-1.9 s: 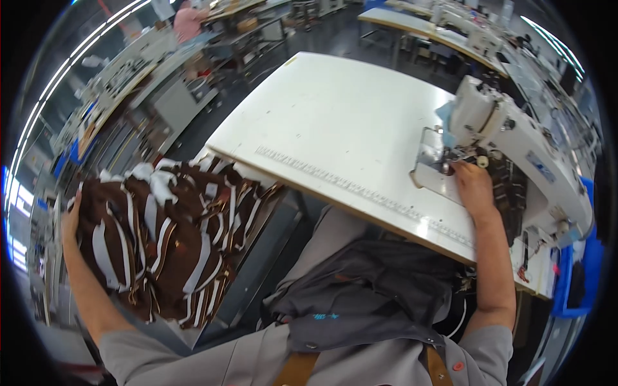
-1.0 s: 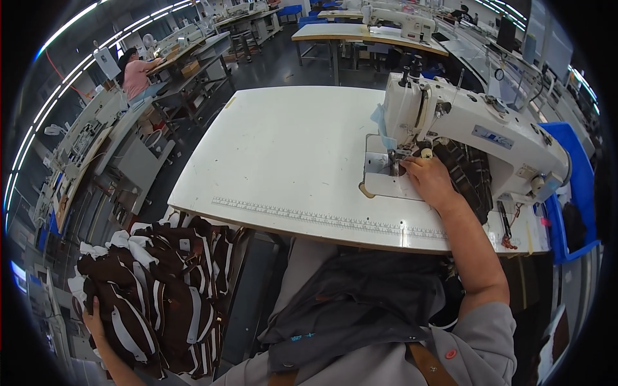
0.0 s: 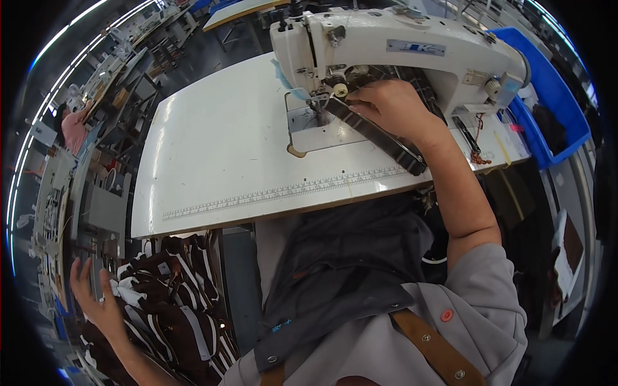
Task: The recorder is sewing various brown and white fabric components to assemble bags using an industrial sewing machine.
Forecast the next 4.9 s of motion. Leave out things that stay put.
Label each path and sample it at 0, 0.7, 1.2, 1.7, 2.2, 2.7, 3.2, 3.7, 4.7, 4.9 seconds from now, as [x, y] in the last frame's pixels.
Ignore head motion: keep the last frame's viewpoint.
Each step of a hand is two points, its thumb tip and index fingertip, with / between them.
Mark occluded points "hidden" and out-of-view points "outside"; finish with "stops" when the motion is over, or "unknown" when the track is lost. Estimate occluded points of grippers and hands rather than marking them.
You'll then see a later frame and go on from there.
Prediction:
white and brown bag shell with handles: [567, 256] [567, 256] [567, 256] [567, 259] hidden [364, 106] [208, 156] [219, 168] [225, 159] [226, 159]
left hand: [98, 276]/[86, 264] [353, 208]/[365, 157] [344, 200]/[355, 151] [332, 201]/[350, 156] [343, 210]/[355, 163] [290, 201]/[255, 160] [193, 205]/[190, 188] [191, 205]/[182, 200] [222, 174]/[203, 160] [218, 165]/[195, 152]
right hand: [358, 109]/[358, 101] [439, 242]/[440, 239] [514, 300]/[519, 299] [552, 282]/[557, 283] unknown

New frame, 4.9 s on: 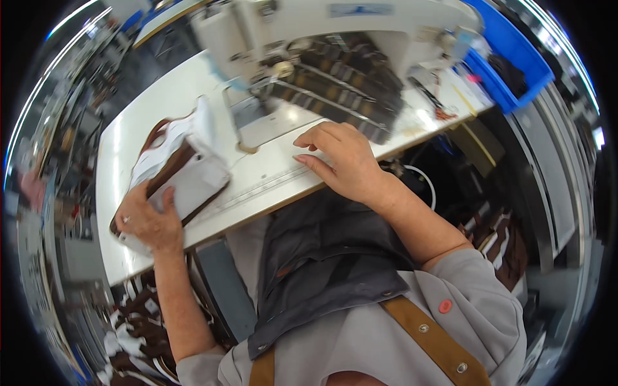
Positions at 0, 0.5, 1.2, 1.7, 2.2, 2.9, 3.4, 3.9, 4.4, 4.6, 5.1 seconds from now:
white and brown bag shell with handles: [176, 176] [197, 147] [197, 137] stops
brown zippered bag lining with white trim: [507, 260] [507, 260] [498, 260] [501, 222] [476, 258] [478, 267] [480, 268] [476, 250] [469, 247] stops
left hand: [168, 185]/[142, 177] [205, 165]/[176, 143] [267, 185]/[260, 161] [409, 256]/[419, 224] [432, 262]/[445, 256] [434, 273]/[438, 271] [432, 271]/[438, 267] [429, 250]/[458, 233] [446, 253]/[465, 245] [448, 258]/[462, 250] [452, 261]/[457, 256]
right hand: [302, 160]/[305, 146] [457, 214]/[463, 209] [512, 265]/[515, 270] [474, 223]/[475, 227] [474, 252]/[471, 249] unknown

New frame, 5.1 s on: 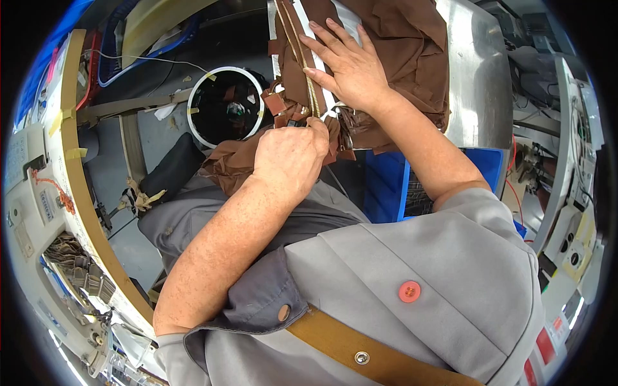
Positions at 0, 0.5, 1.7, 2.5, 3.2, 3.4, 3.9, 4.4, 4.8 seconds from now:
white and brown bag shell with handles: [133, 347] [133, 347] [133, 347] [133, 347] [133, 347] [133, 347] [133, 347] [133, 347] [157, 352]
brown zippered bag lining with white trim: [261, 159] [262, 170] [193, 365] [194, 356] [200, 372] [201, 372] outside outside outside
left hand: [303, 148]/[305, 128] [312, 186]/[312, 177] [177, 349]/[130, 333] [203, 357]/[196, 357] outside outside outside outside outside

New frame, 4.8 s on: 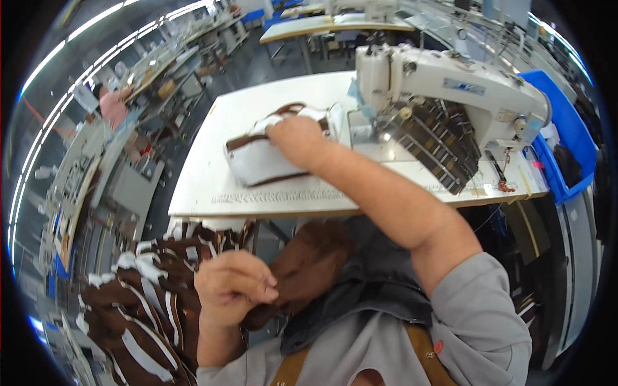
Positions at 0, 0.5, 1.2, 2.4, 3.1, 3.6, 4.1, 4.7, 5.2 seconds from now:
white and brown bag shell with handles: [280, 147] [284, 146] [279, 149] [291, 146] [281, 141] [284, 134] [293, 133] [280, 125] [280, 126]
brown zippered bag lining with white trim: [299, 270] [297, 257] [292, 264] [201, 194] [296, 196] [299, 188] [294, 185] [294, 188] [290, 191]
left hand: [282, 295]/[267, 293] [282, 268]/[268, 261] [281, 264]/[295, 200] [266, 176]/[271, 163] [333, 154]/[330, 147] [325, 149]/[328, 140] [325, 152]/[330, 115] [336, 156]/[335, 130] [322, 161]/[329, 141]
right hand: [273, 144]/[277, 139] [273, 143]/[279, 136] [297, 225]/[296, 214] [327, 162]/[324, 146] [347, 153]/[343, 150] [347, 153]/[346, 149] [344, 152]/[348, 148] [347, 156]/[351, 156] [344, 159]/[350, 158]

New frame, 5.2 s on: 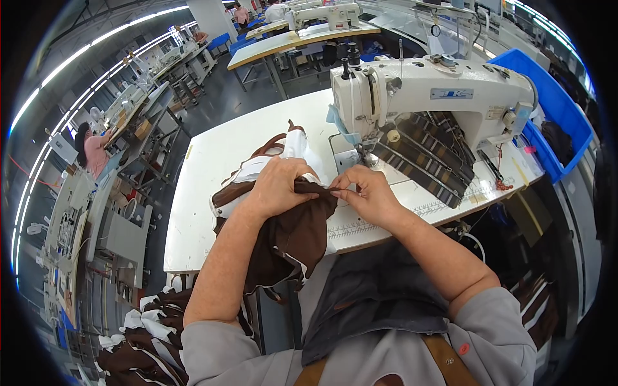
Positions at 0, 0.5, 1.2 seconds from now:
white and brown bag shell with handles: [263, 169] [263, 172] [234, 168]
brown zippered bag lining with white trim: [285, 236] [284, 235] [271, 230]
left hand: [314, 199]/[318, 176] [318, 201]/[323, 185] [281, 178]/[277, 180]
right hand: [337, 194]/[343, 191] [332, 197]/[338, 193] [305, 176]/[306, 171]

